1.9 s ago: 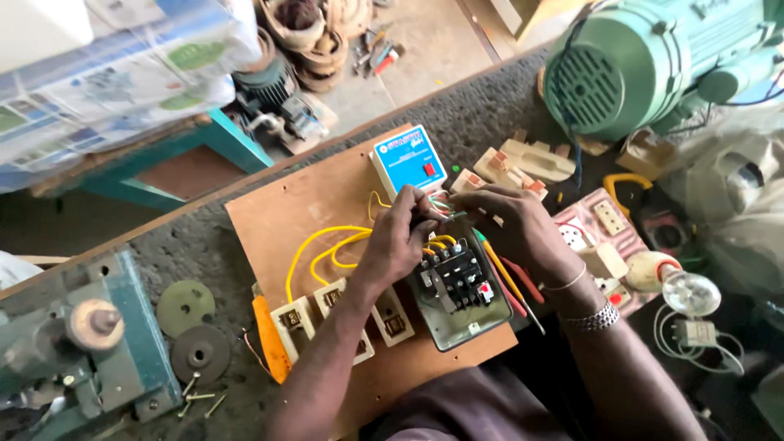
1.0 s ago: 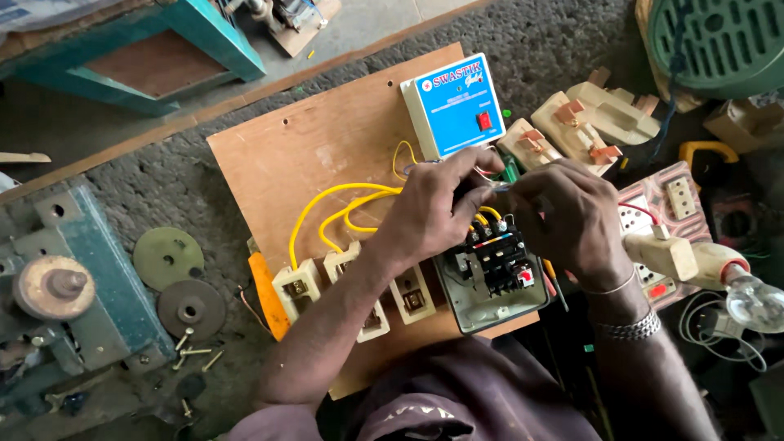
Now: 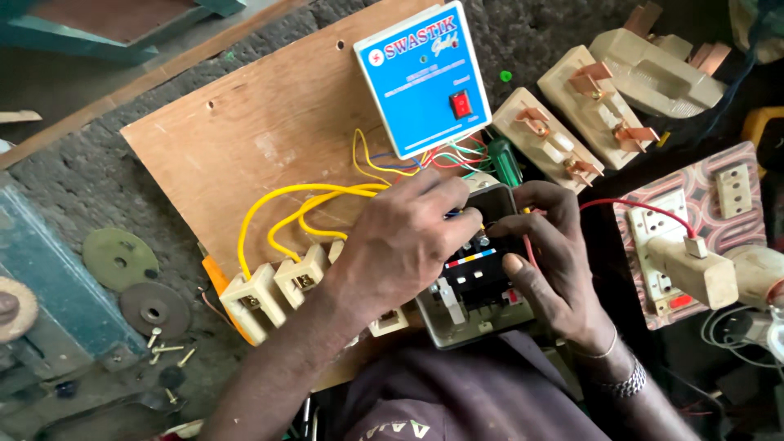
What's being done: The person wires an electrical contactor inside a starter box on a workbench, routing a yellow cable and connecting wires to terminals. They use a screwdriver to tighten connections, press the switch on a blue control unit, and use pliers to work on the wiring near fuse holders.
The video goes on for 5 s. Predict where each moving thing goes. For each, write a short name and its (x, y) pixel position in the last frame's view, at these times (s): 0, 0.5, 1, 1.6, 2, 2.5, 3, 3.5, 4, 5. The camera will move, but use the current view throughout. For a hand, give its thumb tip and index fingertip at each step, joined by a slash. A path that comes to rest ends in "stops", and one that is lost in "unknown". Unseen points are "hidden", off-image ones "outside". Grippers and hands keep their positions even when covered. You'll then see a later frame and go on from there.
green-handled screwdriver with yellow shaft: (529, 220) (529, 220) (529, 220) (523, 214) (576, 231) (724, 317) (711, 329) (688, 330) (685, 353) (712, 340)
bundle of thin multicoloured wires: (441, 159) (444, 157) (443, 157) (443, 157) (455, 157) (454, 156) (460, 154) (479, 159) (477, 154) (399, 153)
left hand: (454, 229)/(463, 228) (458, 232)/(467, 232) (469, 230)/(462, 235) (468, 233)/(467, 230) (480, 236)/(471, 239) (475, 233)/(466, 237) (476, 232)/(471, 226) (474, 224)/(473, 224) (482, 218)/(487, 216) (485, 215)/(479, 227)
right hand: (507, 264)/(495, 233) (508, 264)/(493, 237) (519, 246)/(505, 230) (511, 196)/(523, 173) (568, 217)/(613, 175) (697, 290)/outside (721, 333)/outside (704, 339)/outside (706, 360)/outside (766, 385)/outside

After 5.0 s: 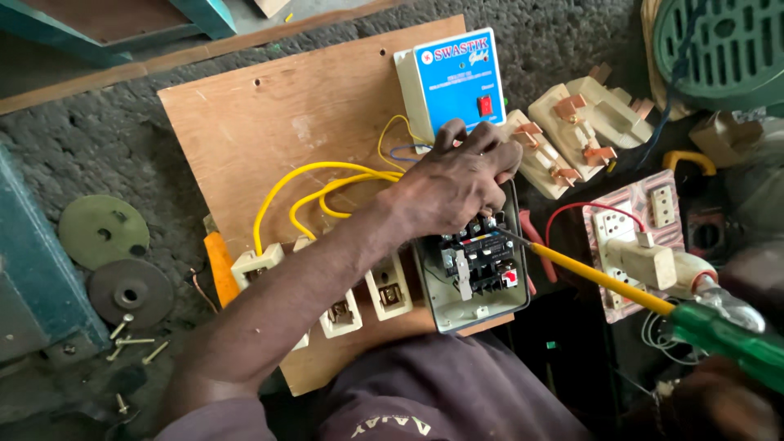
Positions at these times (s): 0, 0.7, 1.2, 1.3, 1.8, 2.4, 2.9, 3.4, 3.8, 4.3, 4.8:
green-handled screwdriver with yellow shaft: (662, 307) (663, 296) (664, 300) (673, 300) (675, 282) (681, 298) (656, 277) (663, 278) (639, 297) (610, 280) (654, 311)
right hand: (709, 316)/(764, 296) (715, 305)/(766, 287) (728, 315)/(773, 294) (731, 315)/(773, 293) (728, 299)/(762, 279) (740, 317)/(763, 290) (714, 299)/(729, 281) (728, 303)/(730, 287) (733, 325)/(710, 288) (744, 357)/(698, 305) (775, 355)/(707, 305)

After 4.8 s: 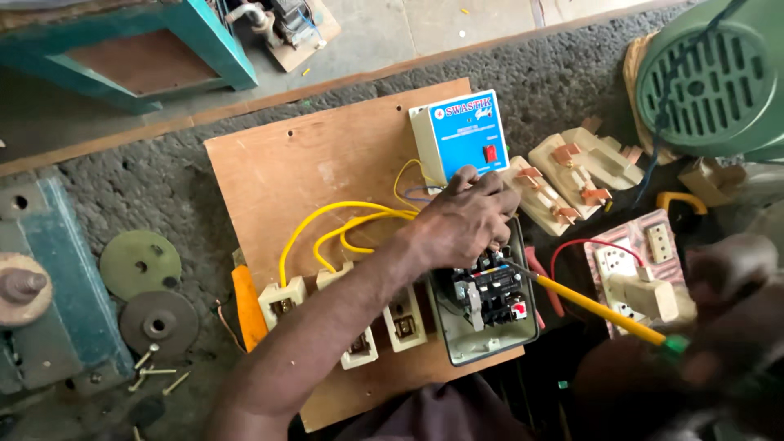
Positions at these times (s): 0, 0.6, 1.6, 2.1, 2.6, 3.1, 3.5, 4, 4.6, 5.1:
green-handled screwdriver with yellow shaft: (649, 336) (636, 333) (671, 345) (697, 354) (708, 395) (671, 366) (670, 375) (669, 353) (676, 347) (677, 358)
bundle of thin multicoloured wires: (418, 191) (418, 193) (506, 206) (502, 201) (498, 197) (503, 203) stops
left hand: (488, 245)/(487, 254) (488, 246)/(487, 256) (478, 239)/(484, 243) (482, 232)/(485, 233) (482, 237)/(485, 239) (483, 235)/(486, 241) (486, 234)/(488, 240) (486, 241)/(488, 248) stops
right hand: (758, 372)/(697, 330) (730, 379)/(665, 342) outside outside/(765, 341) outside/(775, 402) outside/(757, 405) outside/(759, 418) outside outside outside

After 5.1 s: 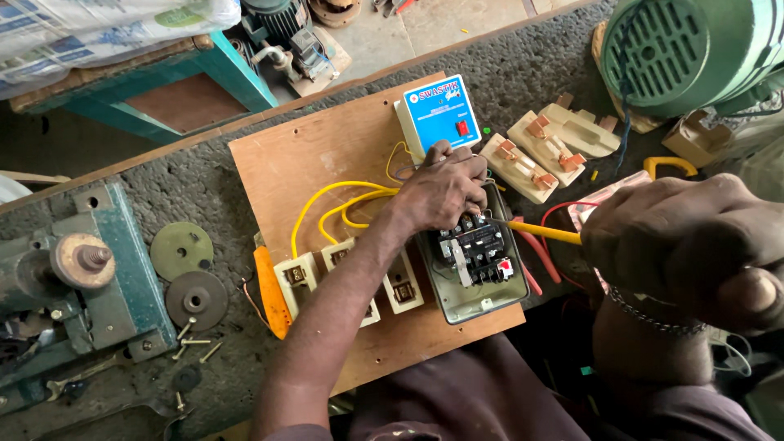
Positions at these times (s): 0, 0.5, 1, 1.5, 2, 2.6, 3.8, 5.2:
green-handled screwdriver with yellow shaft: (573, 238) (563, 237) (574, 242) (572, 243) (570, 245) (571, 244) (587, 257) (534, 278)
bundle of thin multicoloured wires: (488, 176) (488, 176) (488, 176) (489, 178) (490, 179) (490, 179) (416, 184) (451, 167)
left hand: (475, 212)/(474, 219) (474, 212)/(474, 219) (475, 212)/(476, 219) (475, 212)/(475, 219) (475, 212)/(475, 219) (475, 211)/(476, 220) (483, 221)/(478, 229) (410, 176)/(415, 166)
right hand: (760, 282)/(703, 290) (727, 294)/(681, 296) (756, 299)/(705, 299) (753, 304)/(699, 305) (749, 311)/(688, 309) (749, 309)/(690, 308) (678, 264)/(631, 248) (494, 173)/(506, 165)

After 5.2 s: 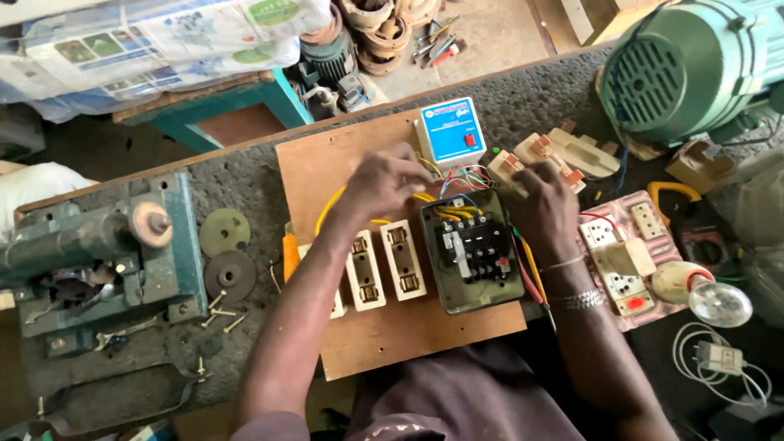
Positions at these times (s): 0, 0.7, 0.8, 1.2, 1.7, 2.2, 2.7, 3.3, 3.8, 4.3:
left hand: (424, 185)/(429, 177) (439, 198)/(454, 190) (438, 202)/(450, 193) (433, 195)/(441, 190) (431, 189)/(425, 184) (450, 204)/(448, 191) (443, 204)/(440, 193) (444, 202)/(443, 193) (445, 203)/(442, 190) (422, 181)/(419, 157)
right hand: (501, 188)/(512, 181) (483, 204)/(478, 191) (486, 206)/(482, 193) (497, 213)/(484, 209) (496, 225)/(473, 209) (469, 235)/(469, 205) (464, 232)/(468, 200) (454, 221)/(472, 207) (467, 212)/(471, 214) (512, 174)/(511, 152)

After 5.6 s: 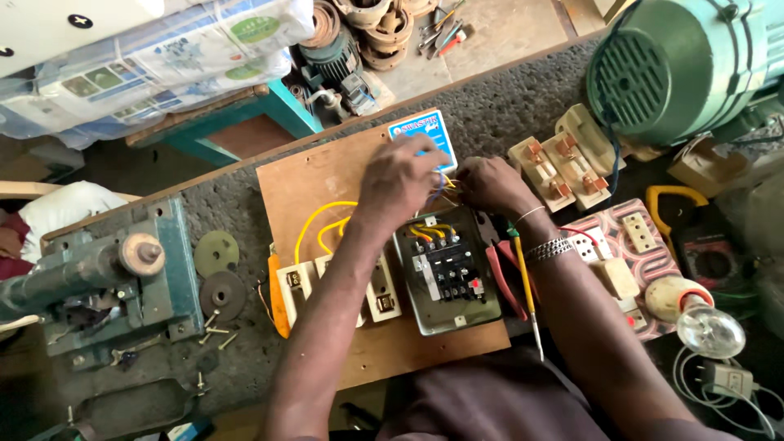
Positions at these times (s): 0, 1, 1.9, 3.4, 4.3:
left hand: (436, 176)/(442, 169) (409, 195)/(400, 177) (444, 192)/(445, 153) (455, 193)/(456, 177) (453, 183)/(456, 181)
right hand: (455, 190)/(459, 178) (453, 178)/(459, 178) (460, 176)/(460, 173) (471, 191)/(470, 181) (478, 162)/(474, 158)

